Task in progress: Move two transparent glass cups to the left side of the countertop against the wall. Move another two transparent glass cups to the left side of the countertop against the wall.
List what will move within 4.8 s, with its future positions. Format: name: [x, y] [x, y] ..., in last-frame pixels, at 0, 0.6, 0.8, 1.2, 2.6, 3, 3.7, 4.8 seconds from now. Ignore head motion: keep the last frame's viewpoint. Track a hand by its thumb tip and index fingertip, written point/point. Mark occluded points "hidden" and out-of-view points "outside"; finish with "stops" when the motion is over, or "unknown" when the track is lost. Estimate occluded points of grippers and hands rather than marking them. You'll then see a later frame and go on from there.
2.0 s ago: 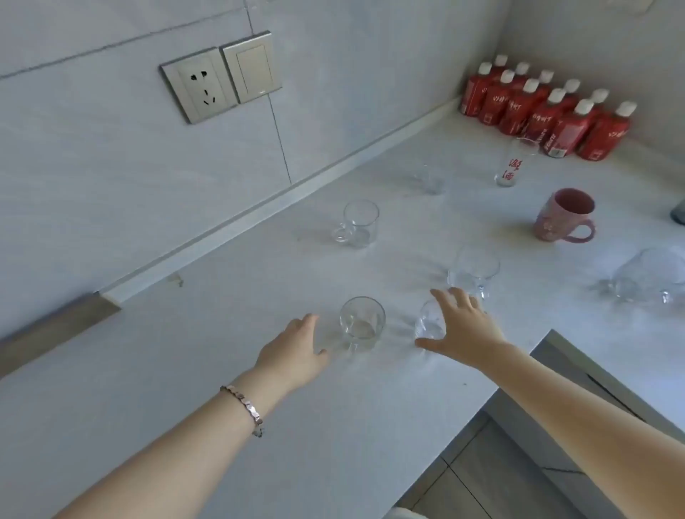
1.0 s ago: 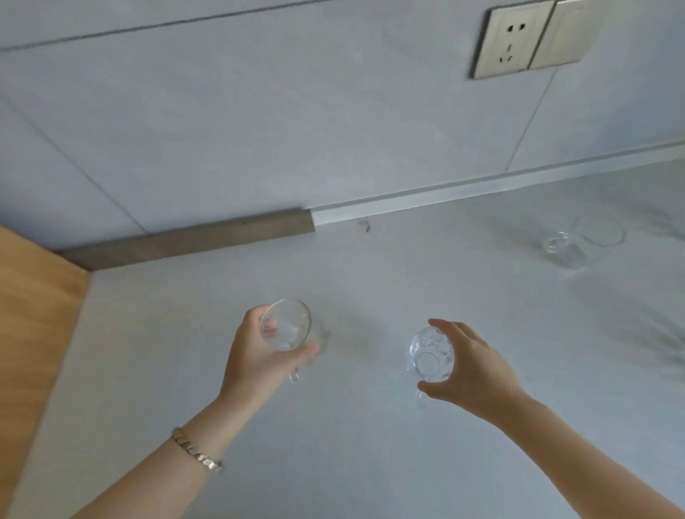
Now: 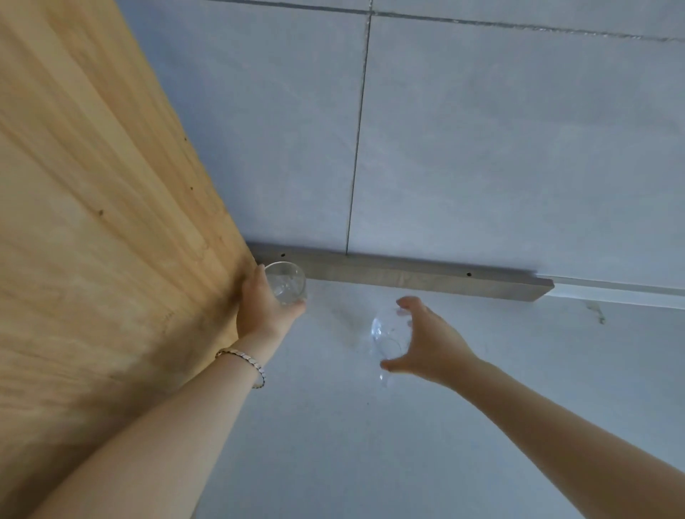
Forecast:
clear glass mug: [392, 335] [335, 286] [339, 288] [333, 288] stops
clear glass mug: outside outside outside outside outside outside [603, 451] [405, 289]
clear glass mug: hidden hidden hidden hidden outside outside outside [469, 319]
left hand: [305, 300]/[268, 273] [304, 300]/[262, 259] [307, 300]/[263, 255] [413, 397]/[409, 399] outside outside [654, 485]/[592, 423] [417, 308]/[382, 255]
right hand: [377, 366]/[393, 298] [326, 310]/[341, 254] [329, 318]/[366, 265] [498, 441]/[492, 410] outside outside outside [452, 343]/[471, 291]

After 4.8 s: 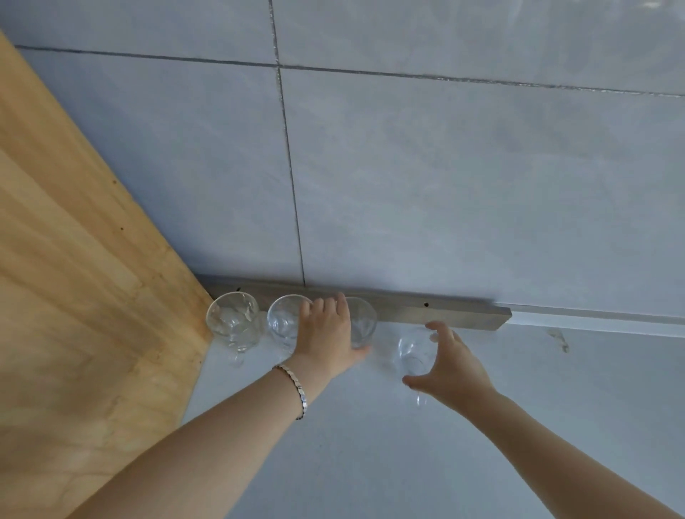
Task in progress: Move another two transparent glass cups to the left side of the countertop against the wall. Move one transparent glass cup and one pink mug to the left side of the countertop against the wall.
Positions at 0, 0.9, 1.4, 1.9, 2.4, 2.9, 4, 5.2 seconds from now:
clear glass mug: [417, 352] [403, 328] stops
pink mug: outside outside outside outside outside outside outside [502, 366]
left hand: [370, 340]/[336, 287] [424, 402]/[414, 369] outside outside outside outside unknown
right hand: [404, 377]/[424, 321] [509, 440]/[502, 411] outside unknown

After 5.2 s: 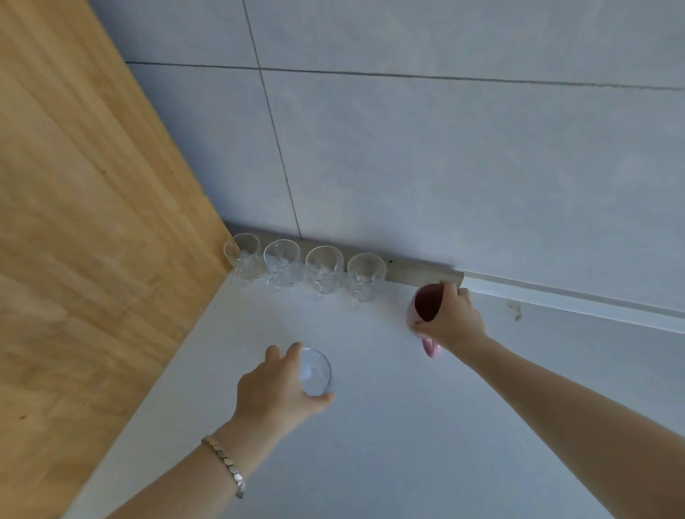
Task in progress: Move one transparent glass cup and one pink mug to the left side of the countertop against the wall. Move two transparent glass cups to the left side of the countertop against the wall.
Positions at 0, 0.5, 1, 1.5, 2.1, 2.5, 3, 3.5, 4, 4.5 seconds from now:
clear glass mug: [312, 372] [292, 357] [230, 312] [228, 297] [226, 298] [212, 299] stops
pink mug: [428, 307] [409, 281] stops
left hand: [335, 388]/[305, 343] [316, 365]/[285, 329] [241, 320]/[216, 300] [236, 303]/[205, 283] [226, 312]/[217, 274] [427, 484]/[424, 456] outside unknown
right hand: [411, 328]/[438, 288] [389, 292]/[423, 260] [400, 376]/[410, 364] [349, 419]/[357, 410] [368, 454]/[378, 442] outside unknown

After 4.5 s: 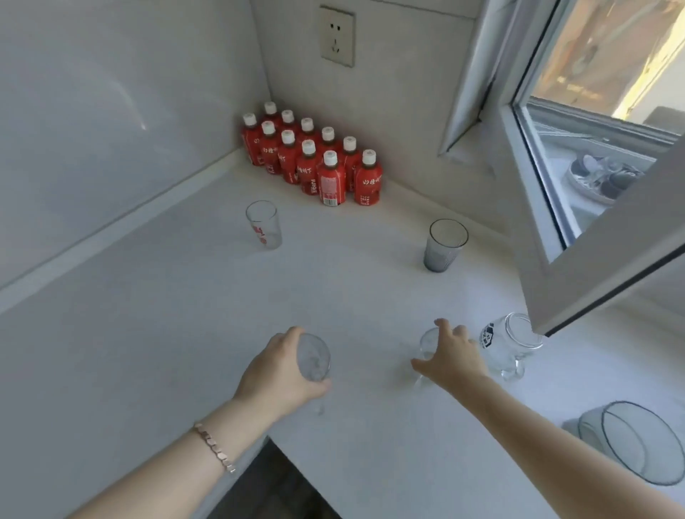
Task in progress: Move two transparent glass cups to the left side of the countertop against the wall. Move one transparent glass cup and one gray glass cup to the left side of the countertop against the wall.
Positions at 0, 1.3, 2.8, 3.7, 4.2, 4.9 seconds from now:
clear glass mug: [311, 358] hidden outside outside stops
clear glass mug: [432, 347] outside outside outside stops
right hand: [413, 361]/[437, 323] outside outside outside outside outside

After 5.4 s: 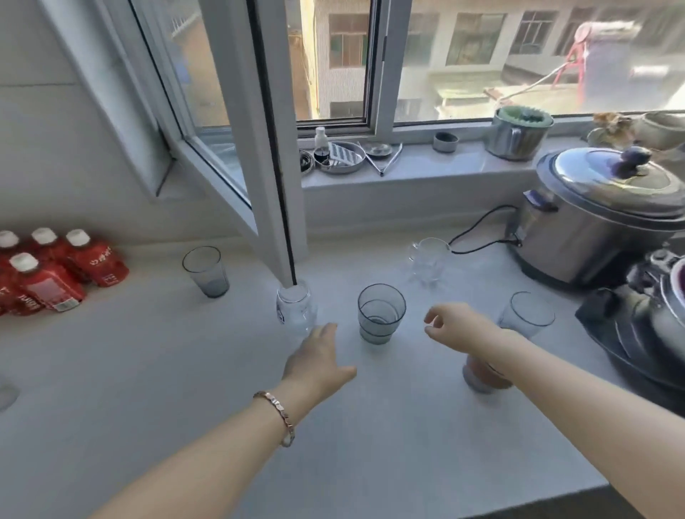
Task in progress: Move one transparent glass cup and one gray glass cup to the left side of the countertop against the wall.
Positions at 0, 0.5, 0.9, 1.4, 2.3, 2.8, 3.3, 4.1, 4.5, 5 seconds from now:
gray stepped glass cup: [380, 314] [383, 308] [357, 322] outside hidden hidden hidden hidden hidden hidden
small clear glass mug: [429, 261] [429, 261] [416, 260] [276, 478] hidden hidden hidden hidden hidden hidden
left hand: [355, 361]/[334, 318] [403, 317]/[365, 282] [382, 327]/[333, 291] outside unknown
right hand: [426, 324]/[425, 320] [435, 254]/[445, 234] [414, 271]/[419, 253] [292, 518]/[239, 456] unknown

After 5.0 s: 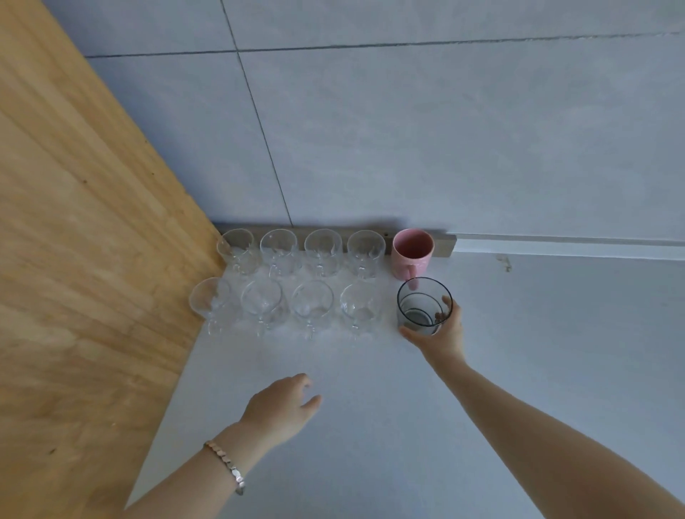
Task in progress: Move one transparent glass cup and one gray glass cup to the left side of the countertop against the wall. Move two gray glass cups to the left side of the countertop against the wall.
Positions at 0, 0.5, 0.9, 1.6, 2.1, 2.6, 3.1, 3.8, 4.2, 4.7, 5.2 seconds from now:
clear glass with red lettering: outside outside outside outside outside outside outside outside outside outside [180, 410]
gray ribbed glass cup: outside outside outside outside outside outside outside outside outside outside [330, 414]
left hand: [319, 391]/[311, 379] [398, 405]/[394, 391] outside outside outside outside outside outside outside outside [193, 431]/[162, 388]
right hand: [400, 331]/[440, 299] [483, 419]/[493, 399] outside unknown

